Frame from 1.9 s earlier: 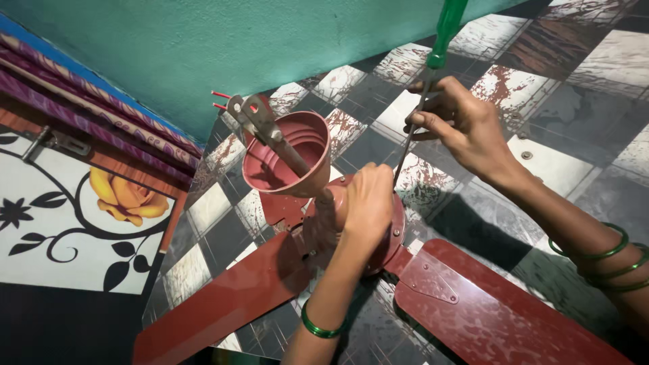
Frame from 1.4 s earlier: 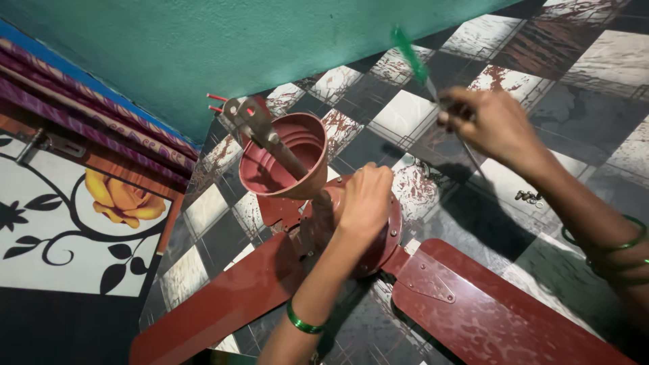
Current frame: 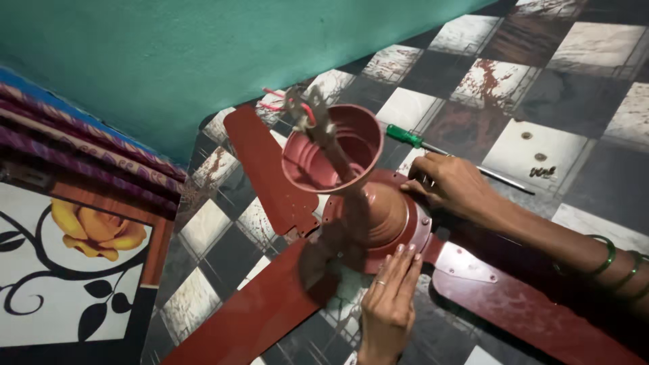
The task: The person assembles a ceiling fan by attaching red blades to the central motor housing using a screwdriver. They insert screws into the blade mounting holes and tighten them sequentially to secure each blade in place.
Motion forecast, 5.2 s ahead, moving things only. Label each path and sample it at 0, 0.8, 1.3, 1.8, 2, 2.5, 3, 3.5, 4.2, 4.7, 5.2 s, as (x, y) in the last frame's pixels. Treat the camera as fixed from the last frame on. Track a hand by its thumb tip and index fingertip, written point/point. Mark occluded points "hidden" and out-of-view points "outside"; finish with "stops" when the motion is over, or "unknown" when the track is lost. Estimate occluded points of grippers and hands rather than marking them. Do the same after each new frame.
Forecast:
small metal screw: (405, 188) (404, 186) (401, 188) (404, 185) (399, 186) (399, 186) (408, 187) (412, 184) (394, 187) (384, 188) (391, 191)
left hand: (400, 290)/(415, 254) (386, 290)/(402, 261) (387, 296)/(402, 260) (385, 291)/(402, 260) (387, 288)/(403, 261) (388, 289)/(403, 261) (396, 292)/(409, 262) (398, 292)/(410, 263) (396, 306)/(408, 270) (409, 303)/(417, 261) (423, 284)/(424, 244)
right hand: (405, 186)/(418, 174) (409, 186)/(407, 172) (402, 189)/(405, 177) (412, 190)/(404, 175) (415, 188)/(398, 177) (404, 190)/(399, 181) (419, 186)/(406, 183) (416, 184)/(413, 177) (391, 173)/(392, 167) (385, 174)/(387, 163) (383, 164)/(388, 152)

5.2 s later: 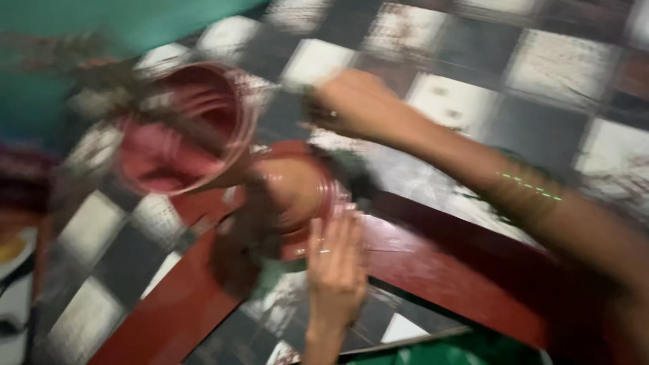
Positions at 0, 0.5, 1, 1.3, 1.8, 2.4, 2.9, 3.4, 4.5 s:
left hand: (359, 253)/(357, 213) (380, 251)/(361, 216) (378, 249)/(363, 217) (378, 248)/(364, 216) (378, 247)/(364, 217) (378, 246)/(365, 216) (376, 246)/(365, 217) (377, 245)/(366, 218) (391, 250)/(360, 210)
right hand: (316, 127)/(321, 113) (336, 164)/(345, 149) (347, 158)/(326, 154) (339, 161)/(334, 151) (341, 162)/(331, 155) (343, 162)/(333, 153) (340, 166)/(333, 154) (340, 161)/(334, 154) (346, 156)/(337, 151)

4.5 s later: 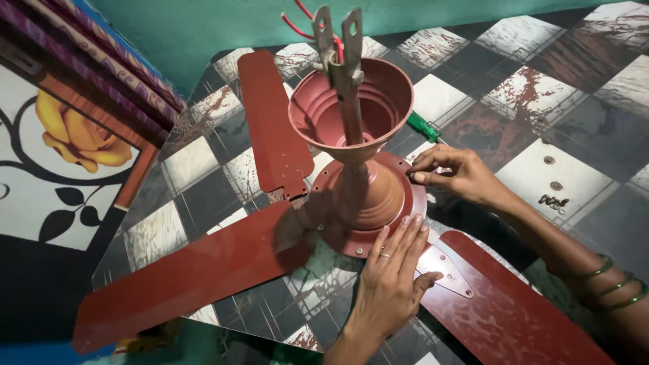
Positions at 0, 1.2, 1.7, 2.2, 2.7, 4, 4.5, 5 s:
small metal screw: (410, 174) (405, 168) (404, 169) (404, 170) (404, 169) (400, 175) stops

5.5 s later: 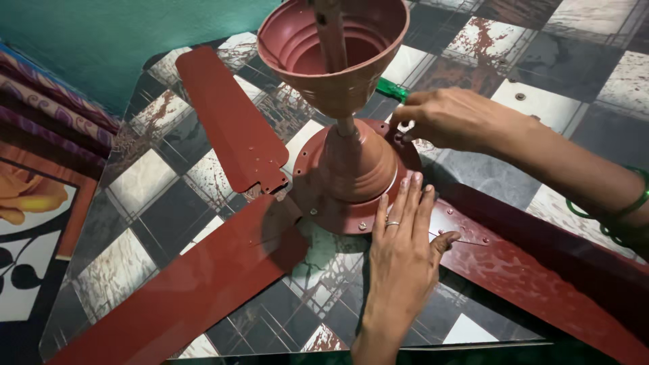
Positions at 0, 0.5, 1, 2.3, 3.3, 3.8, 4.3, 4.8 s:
green-handled screwdriver: (442, 115) (442, 115) (442, 115) (442, 115) (442, 114) (444, 70) (437, 21) (427, 25)
right hand: (400, 138)/(397, 128) (397, 136)/(396, 127) (394, 137)/(412, 128) (398, 135)/(409, 123) (455, 132)/(464, 115) (459, 75)/(446, 71) (429, 71)/(423, 68) (421, 76)/(415, 72)

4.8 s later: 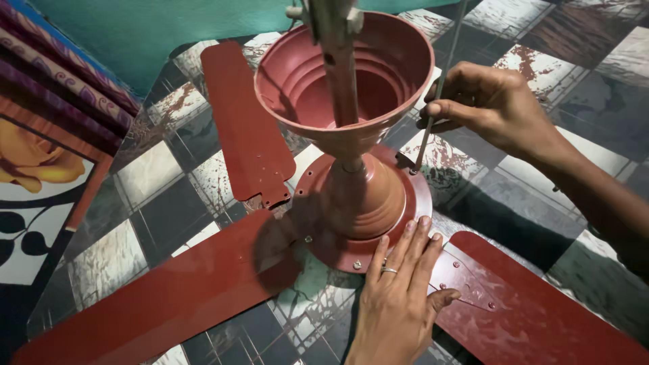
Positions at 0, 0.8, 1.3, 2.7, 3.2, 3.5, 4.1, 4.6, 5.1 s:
green-handled screwdriver: (451, 53) (443, 56) (438, 56) (457, 57) (456, 62) (450, 62) (460, 56) (450, 165) (450, 171)
right hand: (438, 106)/(433, 100) (432, 110)/(427, 99) (431, 117)/(423, 102) (434, 117)/(435, 109) (435, 122)/(432, 112) (430, 127)/(429, 116) (442, 115)/(444, 111) (486, 196)/(485, 189) (593, 196)/(577, 167)

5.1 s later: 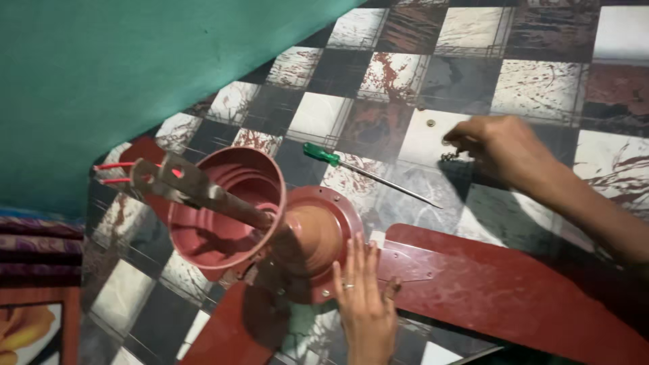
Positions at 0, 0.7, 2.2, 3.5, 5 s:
small metal screw: hidden (458, 147) (315, 191) (324, 195) hidden
small metal washer: hidden hidden (460, 164) (464, 168) (334, 176)
left hand: (396, 277)/(372, 243) (394, 282)/(373, 252) (279, 208)/(289, 207) (270, 227)/(277, 224) (282, 212)/(286, 201)
right hand: (467, 156)/(447, 139) (463, 152)/(467, 146) (327, 189)/(321, 186) (474, 167)/(480, 156) (345, 180)/(339, 171)

